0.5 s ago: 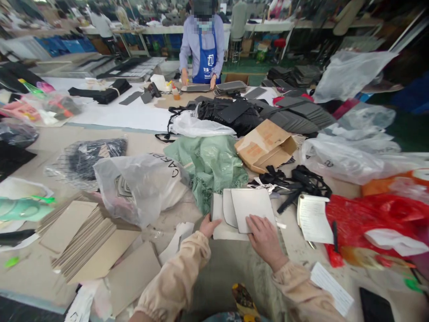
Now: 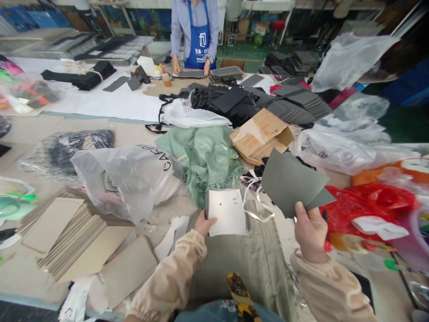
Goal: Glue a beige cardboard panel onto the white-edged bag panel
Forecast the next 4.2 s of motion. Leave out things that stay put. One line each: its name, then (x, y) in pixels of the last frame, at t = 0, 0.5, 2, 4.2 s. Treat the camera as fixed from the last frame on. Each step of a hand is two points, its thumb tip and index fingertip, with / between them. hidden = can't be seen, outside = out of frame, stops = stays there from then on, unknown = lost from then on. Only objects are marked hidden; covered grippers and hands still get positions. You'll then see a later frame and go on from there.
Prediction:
stack of grey-white bag panels: (226, 212) (224, 218) (220, 220) (220, 220)
white bag panel with grey back: (292, 182) (262, 190) (234, 310) hidden
left hand: (217, 217)/(211, 209) (214, 225)/(203, 211) (213, 280)/(227, 289) unknown
right hand: (299, 204)/(296, 197) (274, 224)/(268, 222) (256, 288)/(256, 291) unknown

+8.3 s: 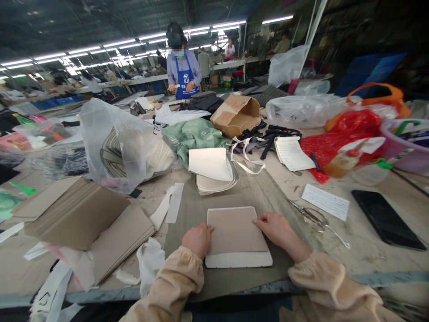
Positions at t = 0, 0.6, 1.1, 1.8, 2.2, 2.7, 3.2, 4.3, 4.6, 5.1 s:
left hand: (211, 227)/(206, 234) (212, 226)/(206, 234) (212, 226)/(207, 233) (216, 261)/(212, 229) (213, 250)/(214, 232) (215, 252)/(213, 235) (214, 231)/(206, 222) (213, 237)/(204, 233) (213, 233)/(209, 225) (218, 234)/(218, 231)
right hand: (255, 220)/(258, 226) (256, 220)/(259, 217) (255, 219)/(258, 222) (256, 218)/(259, 221) (256, 218)/(259, 221) (256, 219)/(259, 221) (255, 219)/(258, 220) (255, 214)/(253, 210) (256, 215)/(250, 217) (258, 215)/(251, 212)

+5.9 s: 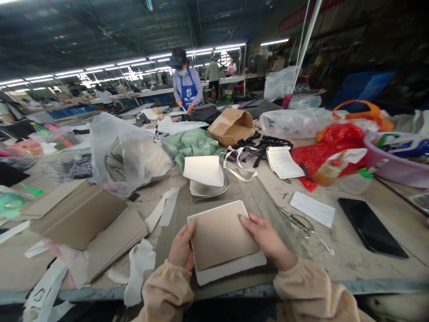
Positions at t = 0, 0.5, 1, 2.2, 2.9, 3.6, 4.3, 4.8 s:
white bag panel with grey back: (225, 243) (226, 244) (224, 241) (234, 250) stops
beige cardboard panel: (223, 235) (225, 236) (222, 234) (233, 243) (232, 244) (231, 241) stops
left hand: (198, 224)/(199, 224) (193, 224)/(196, 223) (191, 216)/(197, 221) (208, 219)/(209, 223) (212, 225)/(209, 225) (209, 225)/(204, 218) (236, 269)/(223, 239) (235, 267)/(225, 239)
right hand: (241, 217)/(234, 219) (241, 218)/(233, 216) (238, 217)/(232, 217) (247, 208)/(243, 216) (244, 217)/(247, 206) (238, 235)/(246, 216) (242, 239)/(248, 218) (242, 250)/(243, 226)

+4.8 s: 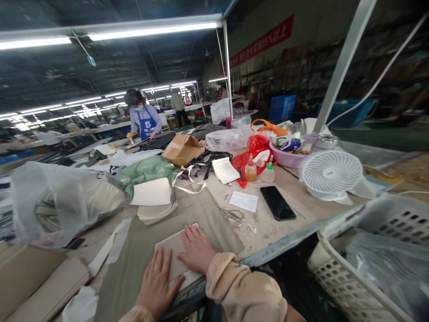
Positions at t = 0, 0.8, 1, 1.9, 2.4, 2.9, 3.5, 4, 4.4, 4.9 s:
amber glue bottle with red nozzle: (251, 170) (251, 170) (251, 170) (251, 170) (245, 174) (239, 178) (178, 261) (181, 259) (203, 245) (189, 254)
right hand: (175, 254)/(181, 233) (178, 257)/(183, 236) (178, 258)/(182, 236) (204, 205)/(210, 195) unknown

